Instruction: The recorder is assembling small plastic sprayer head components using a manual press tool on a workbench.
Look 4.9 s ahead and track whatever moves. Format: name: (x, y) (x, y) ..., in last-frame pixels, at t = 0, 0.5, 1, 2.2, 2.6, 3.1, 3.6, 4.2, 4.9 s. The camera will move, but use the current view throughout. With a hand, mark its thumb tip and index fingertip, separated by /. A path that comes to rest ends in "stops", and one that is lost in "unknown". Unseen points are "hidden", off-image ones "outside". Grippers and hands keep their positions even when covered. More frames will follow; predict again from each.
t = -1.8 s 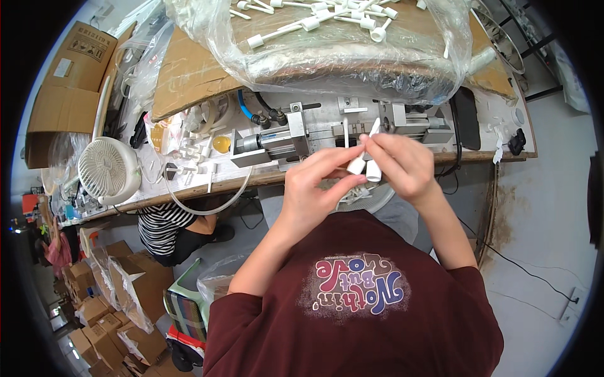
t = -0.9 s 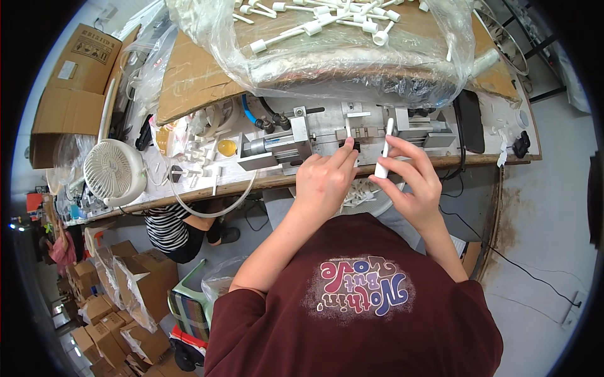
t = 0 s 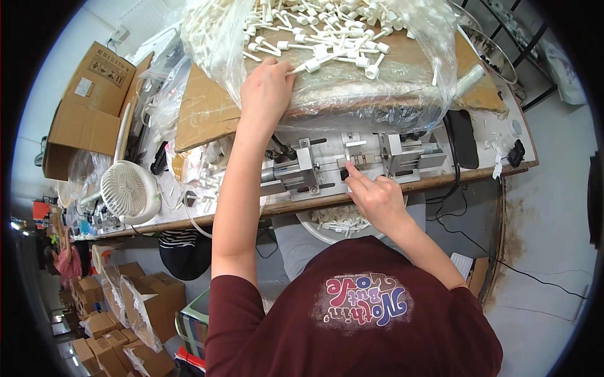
white plastic sprayer head with long stem: (349, 161) (352, 198) (372, 188) hidden hidden hidden hidden hidden hidden
white plastic sprayer head with long stem: (296, 70) (299, 56) (320, 135) (346, 164) (350, 159) (353, 175) hidden hidden hidden
white plastic sprayer head with long stem: (375, 68) (375, 68) (375, 68) (375, 68) (371, 67) (364, 163) (352, 160) (350, 183) hidden
left hand: (296, 75)/(288, 68) (300, 67)/(298, 65) (328, 154)/(332, 140) (348, 198)/(350, 183) (353, 194)/(355, 179) (354, 206)/(355, 191) (293, 234)/(290, 228) outside outside
right hand: (358, 190)/(358, 187) (354, 196)/(356, 179) (379, 213)/(376, 193) (372, 103)/(378, 92) (358, 74)/(368, 68) (369, 184)/(367, 170) (363, 192)/(357, 182) (358, 208)/(356, 198) (359, 240)/(364, 228)

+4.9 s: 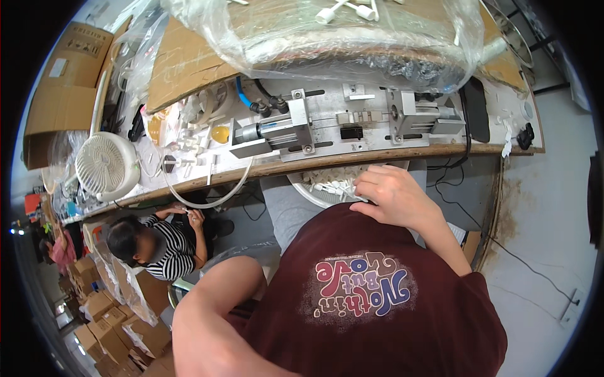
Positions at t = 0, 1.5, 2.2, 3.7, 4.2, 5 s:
white plastic sprayer head with long stem: (330, 11) outside (345, 104) (349, 143) hidden hidden
white plastic sprayer head with long stem: (361, 10) (350, 9) (450, 122) (508, 142) hidden hidden
left hand: outside (337, 18)/(341, 7) (354, 132)/(346, 111) (350, 179)/(351, 163) (364, 212)/(373, 174) (340, 161)/(343, 133)
right hand: (357, 210)/(364, 197) (351, 25)/(354, 9) (428, 142)/(441, 129) (497, 131)/(508, 131) (331, 6)/outside (368, 25)/outside

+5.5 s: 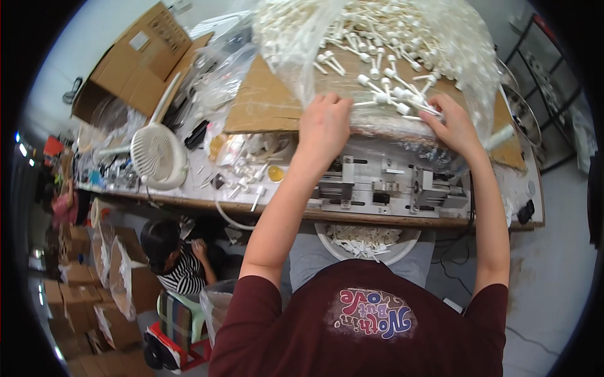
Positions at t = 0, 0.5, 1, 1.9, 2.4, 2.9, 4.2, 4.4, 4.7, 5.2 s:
white plastic sprayer head with long stem: (357, 104) (383, 175) (383, 184) hidden hidden hidden hidden hidden hidden hidden
white plastic sprayer head with long stem: (427, 107) (419, 92) (443, 114) (383, 198) (383, 186) hidden hidden hidden hidden hidden
white plastic sprayer head with long stem: hidden (425, 99) (459, 125) (426, 207) (425, 218) (379, 206) hidden hidden hidden hidden
white plastic sprayer head with long stem: hidden hidden hidden hidden hidden hidden (378, 189) (369, 192) (359, 182) (365, 185)
white plastic sprayer head with long stem: hidden hidden hidden hidden hidden hidden (393, 192) (394, 208) (387, 194) (383, 188)
left hand: (348, 109)/(349, 101) (386, 204)/(384, 185) (378, 216)/(384, 203) (378, 224)/(384, 209) (381, 220)/(385, 204) (376, 231)/(382, 215) (387, 199)/(388, 175) (377, 204)/(383, 193) (365, 195)/(372, 182) (366, 206)/(365, 172)
right hand: (423, 114)/(431, 105) (423, 101)/(425, 88) (452, 130)/(443, 124) (419, 209)/(409, 214) (424, 214)/(414, 215) (425, 167)/(428, 151) (389, 215)/(395, 185) (389, 232)/(391, 210) (382, 222)/(382, 210) (384, 221)/(383, 205)

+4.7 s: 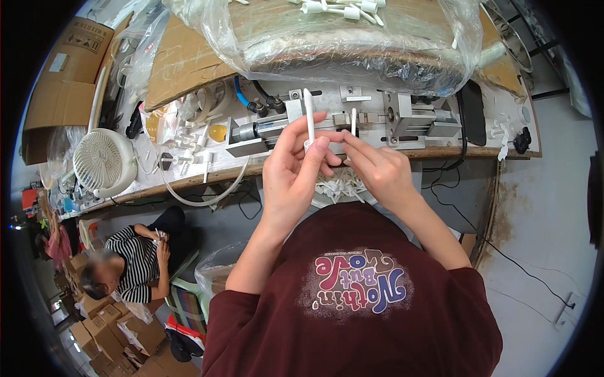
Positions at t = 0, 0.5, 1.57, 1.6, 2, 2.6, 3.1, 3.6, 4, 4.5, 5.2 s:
white plastic sprayer head with long stem: (310, 123) (318, 125) (348, 125) (347, 122) (347, 115) hidden hidden hidden hidden hidden hidden
white plastic sprayer head with long stem: hidden hidden (348, 11) (349, 9) (393, 14) (368, 131) (347, 117) (350, 128) hidden hidden hidden
white plastic sprayer head with long stem: hidden hidden hidden hidden (395, 3) (369, 113) (423, 128) (381, 143) (346, 129) (347, 117) (350, 139)
white plastic sprayer head with long stem: hidden hidden hidden hidden hidden hidden hidden hidden hidden (354, 9) (312, 3)
white plastic sprayer head with long stem: hidden hidden hidden hidden hidden hidden hidden hidden hidden (326, 20) (300, 17)
left hand: (321, 138)/(328, 119) (324, 152)/(316, 108) (347, 163)/(350, 147) (347, 162)/(350, 147) (349, 156)/(351, 141) (367, 159)/(361, 134) (350, 156)/(353, 143) (364, 172)/(370, 150) (345, 160)/(349, 143) (347, 156)/(351, 142) (350, 171)/(353, 154)
right hand: (355, 163)/(352, 149) (357, 162)/(351, 143) (340, 16)/outside (341, 18)/(352, 0) (381, 16)/(381, 7) (379, 126)/(372, 94) (419, 127)/(402, 126) (380, 134)/(370, 131) (337, 11)/outside (346, 20)/(337, 7) (335, 21)/(326, 10)

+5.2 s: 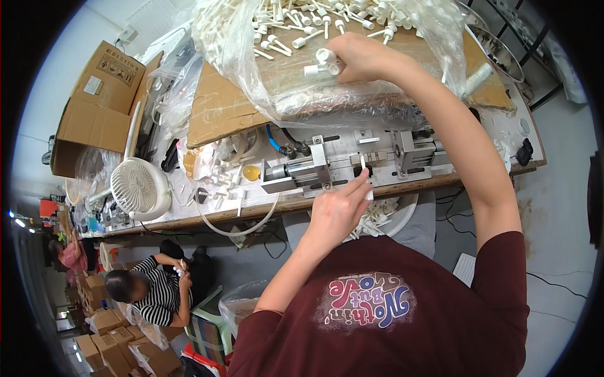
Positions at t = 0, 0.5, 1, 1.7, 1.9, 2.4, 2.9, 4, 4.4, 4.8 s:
white plastic sprayer head with long stem: (326, 57) (359, 168) (362, 161) (363, 163) hidden hidden hidden hidden hidden hidden
white plastic sprayer head with long stem: hidden (370, 156) (408, 173) (392, 183) (370, 173) (362, 160) hidden hidden hidden hidden
white plastic sprayer head with long stem: hidden hidden (419, 176) (404, 192) (407, 183) (411, 181) (383, 189) (363, 179) hidden hidden
white plastic sprayer head with long stem: (317, 71) (387, 181) (427, 199) (402, 217) (409, 209) (426, 205) (412, 213) (387, 178) (360, 157) (361, 157)
left hand: (367, 203)/(369, 189) (361, 192)/(354, 156) (365, 193)/(367, 178) (386, 206)/(385, 182) (373, 201)/(372, 182) (366, 191)/(367, 176) (382, 211)/(378, 191) (362, 165)/(358, 148) (371, 75)/(365, 59) (368, 75)/(363, 65)
right hand: (345, 72)/(338, 63) (370, 158)/(367, 146) (398, 177)/(405, 165) (392, 197)/(394, 181) (396, 185)/(396, 172) (405, 182)/(407, 172) (402, 190)/(392, 171) (391, 202)/(391, 186) (376, 190)/(369, 180) (372, 189)/(369, 180)

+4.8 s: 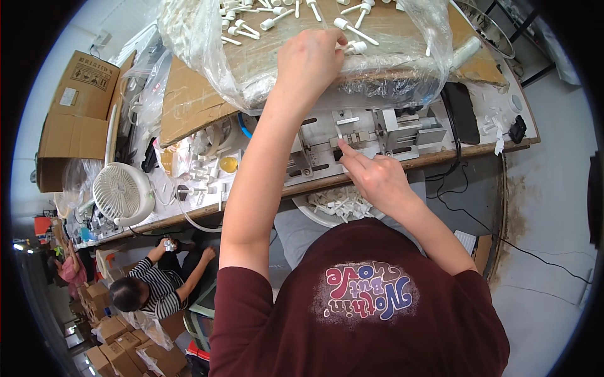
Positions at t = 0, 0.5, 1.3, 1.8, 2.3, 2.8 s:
white plastic sprayer head with long stem: (350, 47) (363, 61) (326, 152) (342, 150) (341, 141) (341, 140)
left hand: (342, 52)/(336, 42) (344, 69)/(347, 58) (329, 178)/(324, 154) (345, 177)/(345, 163) (348, 176)/(349, 161) (350, 175)/(348, 161)
right hand: (354, 172)/(351, 163) (391, 128)/(376, 116) (383, 198)/(382, 192) (371, 198)/(373, 199) (370, 193)/(374, 191) (379, 209)/(381, 207)

